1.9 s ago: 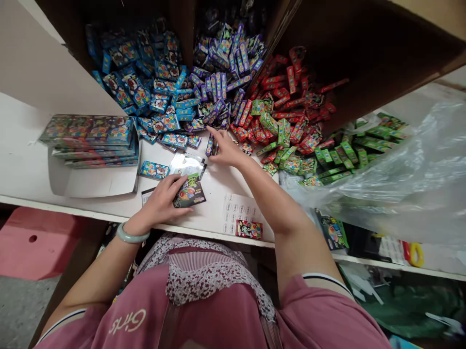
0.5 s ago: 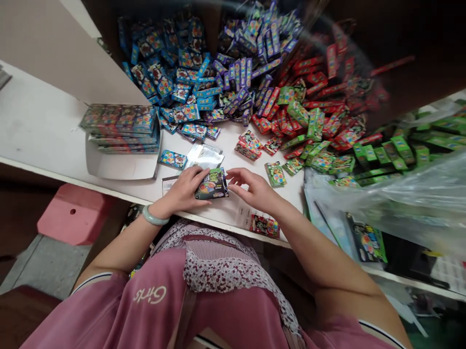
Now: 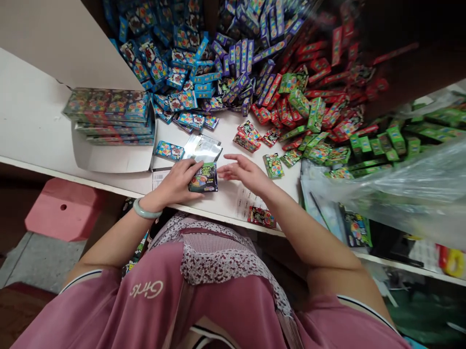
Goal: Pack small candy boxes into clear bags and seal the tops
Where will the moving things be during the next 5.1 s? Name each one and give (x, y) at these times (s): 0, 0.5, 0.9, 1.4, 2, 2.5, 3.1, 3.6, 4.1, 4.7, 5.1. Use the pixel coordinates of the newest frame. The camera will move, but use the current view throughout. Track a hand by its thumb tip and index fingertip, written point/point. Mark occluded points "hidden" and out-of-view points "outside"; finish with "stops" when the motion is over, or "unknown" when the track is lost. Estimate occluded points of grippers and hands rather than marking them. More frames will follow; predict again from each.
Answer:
clear bag with black printed panel: (203, 177) (207, 182) (202, 186) (195, 179) (200, 168) (206, 174) (210, 178) (209, 177) (210, 178) (211, 179) (208, 174)
blue candy box: (169, 150) (169, 150) (169, 150) (198, 135) (233, 161) (235, 163) (231, 178) (231, 177) (230, 177) (230, 179) (219, 169)
left hand: (203, 195)/(206, 163) (204, 198)/(209, 167) (205, 209)/(205, 168) (199, 204)/(193, 162) (204, 184)/(200, 149) (208, 192)/(209, 157) (210, 195)/(212, 160) (211, 195)/(211, 158) (210, 196)/(211, 161) (210, 197)/(212, 163) (208, 189)/(206, 159)
right hand: (224, 166)/(222, 161) (213, 175)/(211, 165) (199, 145)/(195, 142) (200, 140)/(205, 137) (230, 172)/(228, 152) (230, 183)/(230, 157) (228, 194)/(223, 164) (231, 192)/(223, 164) (230, 194)/(221, 166) (228, 193)/(213, 161) (217, 178)/(217, 166)

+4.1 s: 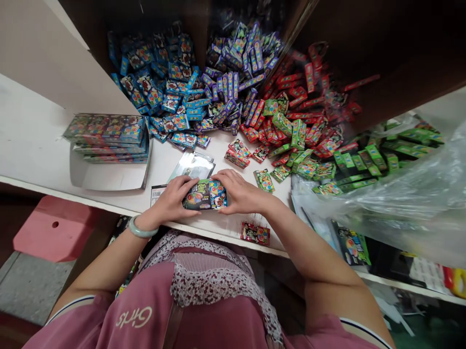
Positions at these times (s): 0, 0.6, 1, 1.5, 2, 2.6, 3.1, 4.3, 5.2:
clear bag with black printed panel: (199, 195) (199, 196) (197, 190) (192, 178) (192, 198) (195, 202) (197, 200) (198, 200) (194, 208)
blue candy box: (217, 194) (216, 195) (206, 186) (194, 159) (186, 171) hidden hidden hidden hidden
left hand: (200, 212)/(199, 178) (200, 214)/(200, 180) (198, 205)/(195, 176) (194, 168)/(186, 151) (190, 184)/(178, 159) (195, 189)/(192, 172) (195, 189)/(192, 170) (191, 171)/(187, 168) (196, 184)/(188, 184)
right hand: (219, 210)/(209, 183) (217, 209)/(201, 178) (205, 194)/(206, 182) (204, 163)/(191, 150) (196, 176)/(191, 170) (202, 180)/(197, 173) (212, 180)/(213, 172) (213, 176)/(216, 173) (205, 186)/(212, 188)

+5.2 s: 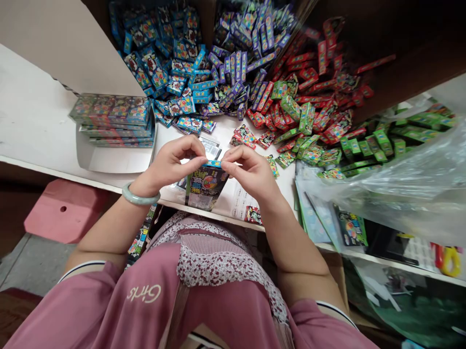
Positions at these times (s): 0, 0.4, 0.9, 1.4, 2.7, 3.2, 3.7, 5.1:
left hand: (210, 160)/(200, 163) (211, 162)/(202, 164) (208, 164)/(204, 163) (209, 164)/(199, 165) (198, 159)/(200, 165) (198, 165)/(202, 152) (205, 166)/(200, 160) (210, 157)/(204, 159)
right hand: (217, 163)/(223, 168) (218, 166)/(222, 170) (219, 168)/(220, 171) (219, 166)/(218, 171) (218, 170)/(218, 167) (222, 169)/(222, 159) (233, 167)/(230, 155) (209, 153)/(215, 153)

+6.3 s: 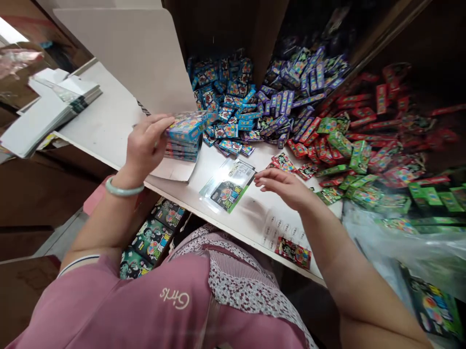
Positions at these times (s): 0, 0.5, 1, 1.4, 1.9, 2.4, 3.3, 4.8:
clear bag with black printed panel: (186, 126) (176, 125) (174, 123) (174, 123) (174, 123) (174, 123) hidden hidden
clear bag with black and green printed panel: (229, 187) (232, 187) (229, 191) (233, 189) (242, 189) (233, 185) stops
white sheet of sealing stickers: (285, 236) (285, 236) (285, 236) (285, 236) (285, 236) (285, 236) (299, 234) (295, 233)
left hand: (165, 135)/(174, 121) (188, 154)/(190, 134) (222, 201)/(223, 177) (223, 202)/(224, 175) (229, 181)/(237, 172) (230, 178)/(228, 169) (270, 219)/(274, 213) (272, 212)/(272, 213)
right hand: (255, 180)/(256, 178) (243, 174)/(240, 170) (234, 179)/(235, 166) (238, 172)/(243, 169) (245, 180)/(254, 179) (293, 167)/(289, 162) (307, 230)/(320, 232) (303, 231)/(307, 234)

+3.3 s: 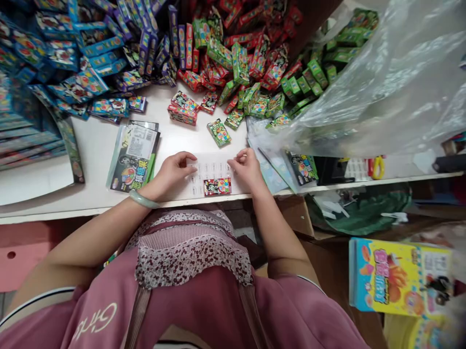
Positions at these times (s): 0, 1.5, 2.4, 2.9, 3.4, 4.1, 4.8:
right hand: (226, 160)/(236, 156) (221, 163)/(226, 164) (221, 163)/(226, 164) (221, 163)/(227, 165) (217, 163)/(224, 166) (217, 166)/(222, 164) (218, 166)/(216, 164)

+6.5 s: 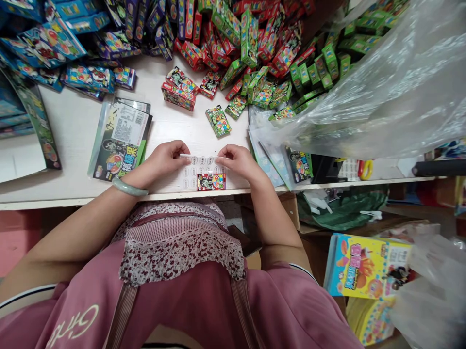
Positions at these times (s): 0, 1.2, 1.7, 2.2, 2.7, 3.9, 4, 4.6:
left hand: (189, 161)/(186, 158) (188, 158)/(185, 158) (187, 155)/(183, 160) (186, 156)/(181, 164) (188, 160)/(186, 165) (189, 161)/(186, 166) (189, 161)/(186, 166) (188, 160)/(182, 169)
right hand: (214, 160)/(219, 160) (216, 161)/(216, 153) (217, 160)/(217, 154) (213, 184)/(208, 176) (207, 176)/(204, 169) (206, 158)/(204, 159) (207, 157)/(204, 159) (225, 163)/(223, 152)

